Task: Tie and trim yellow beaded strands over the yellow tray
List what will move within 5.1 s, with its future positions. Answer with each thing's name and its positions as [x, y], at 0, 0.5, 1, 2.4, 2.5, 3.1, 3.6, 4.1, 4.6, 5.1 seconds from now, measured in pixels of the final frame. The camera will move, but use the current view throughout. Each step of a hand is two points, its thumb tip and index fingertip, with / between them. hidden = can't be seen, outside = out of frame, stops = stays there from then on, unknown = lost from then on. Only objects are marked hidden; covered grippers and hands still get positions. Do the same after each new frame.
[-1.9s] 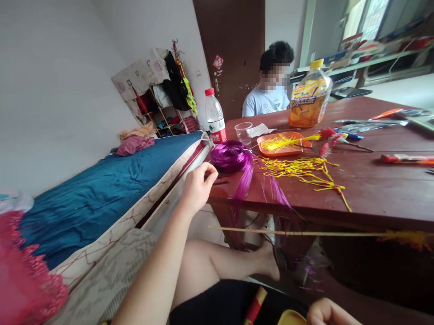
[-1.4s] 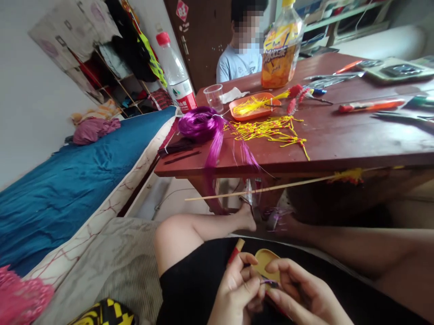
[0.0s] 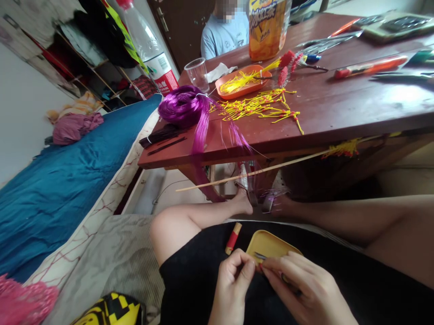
left hand: [258, 258]/[258, 277] [258, 257]/[258, 277] [257, 258]/[259, 278] [257, 260]/[257, 281] [258, 261]/[257, 282] [257, 263]/[258, 283] [258, 262]/[258, 284] [257, 260]/[257, 282] [258, 262]/[258, 284] [262, 264]/[262, 290]
right hand: [269, 268]/[264, 274] [269, 268]/[265, 277] [267, 270]/[264, 277] [260, 268]/[268, 285] [259, 268]/[268, 285] [260, 269]/[266, 282] [257, 268]/[266, 281] [257, 267]/[266, 279] [257, 274]/[269, 281] [261, 267]/[272, 282]

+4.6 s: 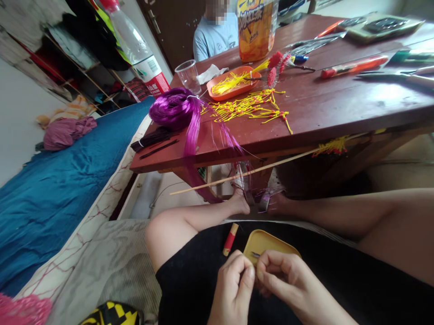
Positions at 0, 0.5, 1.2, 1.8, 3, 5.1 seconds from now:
left hand: [253, 264]/[254, 287] [257, 266]/[257, 293] [251, 262]/[253, 285] [249, 259]/[251, 283] [230, 252]/[233, 271] [232, 263]/[232, 286]
right hand: [252, 276]/[264, 283] [255, 270]/[267, 284] [252, 273]/[261, 281] [250, 268]/[259, 278] [271, 274]/[261, 277] [275, 297]/[265, 292]

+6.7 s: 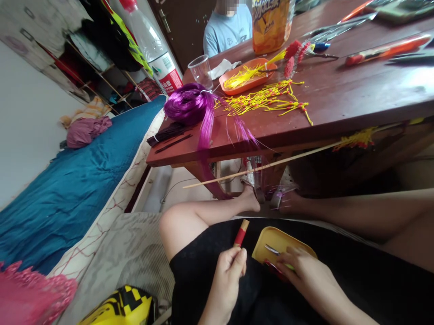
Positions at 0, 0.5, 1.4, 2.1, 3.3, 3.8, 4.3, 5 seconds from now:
thin dark wire strand: hidden hidden [264, 265] [263, 266] [264, 267] [264, 264] [266, 258] [275, 266]
small green-handled tool: [289, 267] [284, 281] stops
left hand: [244, 246]/[240, 271] [256, 252]/[255, 271] [261, 257]/[260, 276] [258, 256]/[258, 274] [261, 254]/[261, 277] [260, 254]/[261, 282] [261, 259]/[265, 252] [266, 266]/[271, 277]
right hand: [280, 259]/[281, 270] [291, 264]/[277, 247] [272, 267]/[269, 279] [271, 269]/[267, 279] [272, 270]/[269, 267] [273, 266]/[273, 274] [275, 263]/[276, 273] [283, 269]/[282, 276]

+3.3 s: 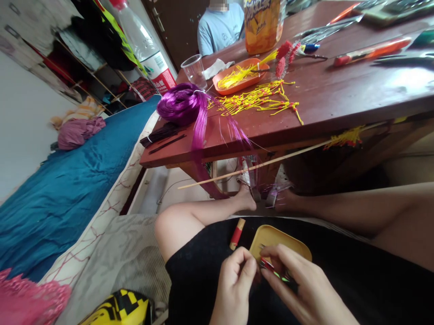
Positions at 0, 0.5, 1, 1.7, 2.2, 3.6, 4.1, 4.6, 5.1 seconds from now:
thin dark wire strand: [258, 265] [259, 263] [260, 257] [269, 265] [265, 269] [267, 268] [271, 259] [263, 255] [253, 250]
red lighter: [269, 266] [269, 266] [269, 266] [269, 266] [269, 266] [269, 266] [269, 266] [277, 257] [286, 248]
left hand: [256, 253]/[256, 276] [255, 253]/[256, 281] [256, 258]/[260, 251] [261, 265]/[265, 276] [263, 270]/[268, 278] [259, 268]/[261, 278] [252, 264]/[256, 269] [242, 254]/[250, 269] [231, 256]/[242, 293]
right hand: [267, 268]/[263, 266] [268, 264]/[268, 272] [269, 261]/[271, 272] [277, 267]/[277, 274] [273, 272]/[270, 276] [274, 273]/[275, 278] [288, 269]/[284, 268] [268, 264]/[265, 262] [283, 231]/[285, 257]

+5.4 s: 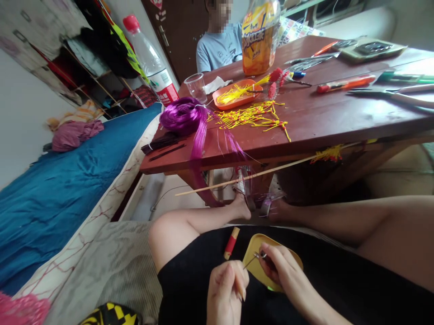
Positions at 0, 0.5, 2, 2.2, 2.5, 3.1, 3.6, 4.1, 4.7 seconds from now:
thin dark wire strand: [250, 260] [249, 259] [245, 246] [246, 245] [247, 245] [261, 254] [275, 263] [283, 275] [281, 277]
red lighter: [267, 260] [263, 260] [260, 293] stops
yellow beaded strand: [286, 132] [286, 132] [286, 132] [286, 132] [278, 123] [258, 274] [270, 275] [284, 276] [282, 255]
left hand: [230, 264]/[238, 302] [230, 262]/[237, 299] [224, 250]/[236, 282] [226, 250]/[239, 283] [228, 250]/[240, 283] [234, 243]/[246, 270] [280, 278]/[274, 286] [287, 269]/[282, 285] [286, 265]/[283, 280]
right hand: [258, 240]/[271, 268] [259, 241]/[269, 271] [295, 165]/[290, 168] [285, 124]/[278, 128] [281, 121]/[285, 127] [268, 274]/[261, 281] [314, 269]/[296, 279] [297, 271]/[282, 268] [301, 256]/[288, 262]

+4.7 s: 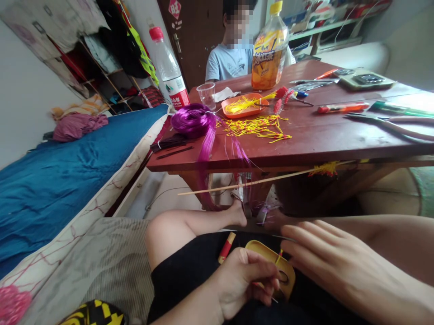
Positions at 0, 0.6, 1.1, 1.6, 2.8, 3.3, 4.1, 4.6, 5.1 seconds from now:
thin dark wire strand: [277, 278] [277, 270] [275, 268] hidden hidden [267, 252] [265, 225] [271, 239] [271, 241]
yellow beaded strand: [279, 257] [285, 261] [279, 251] [278, 248] [287, 271] [267, 247] hidden hidden hidden
left hand: [283, 266]/[279, 282] [284, 262]/[286, 279] [282, 264]/[279, 272] [272, 266]/[274, 268] [274, 294]/[282, 291] [265, 252]/[266, 263] [261, 235]/[271, 247] [272, 242]/[267, 244] [271, 243]/[272, 251]
right hand: [297, 258]/[284, 265] [279, 258]/[285, 278] [291, 254]/[289, 252] [289, 282]/[264, 259] [312, 321]/[281, 303] [270, 239]/[271, 251] [268, 222]/[263, 229] [297, 257]/[271, 251] [270, 236]/[269, 244]

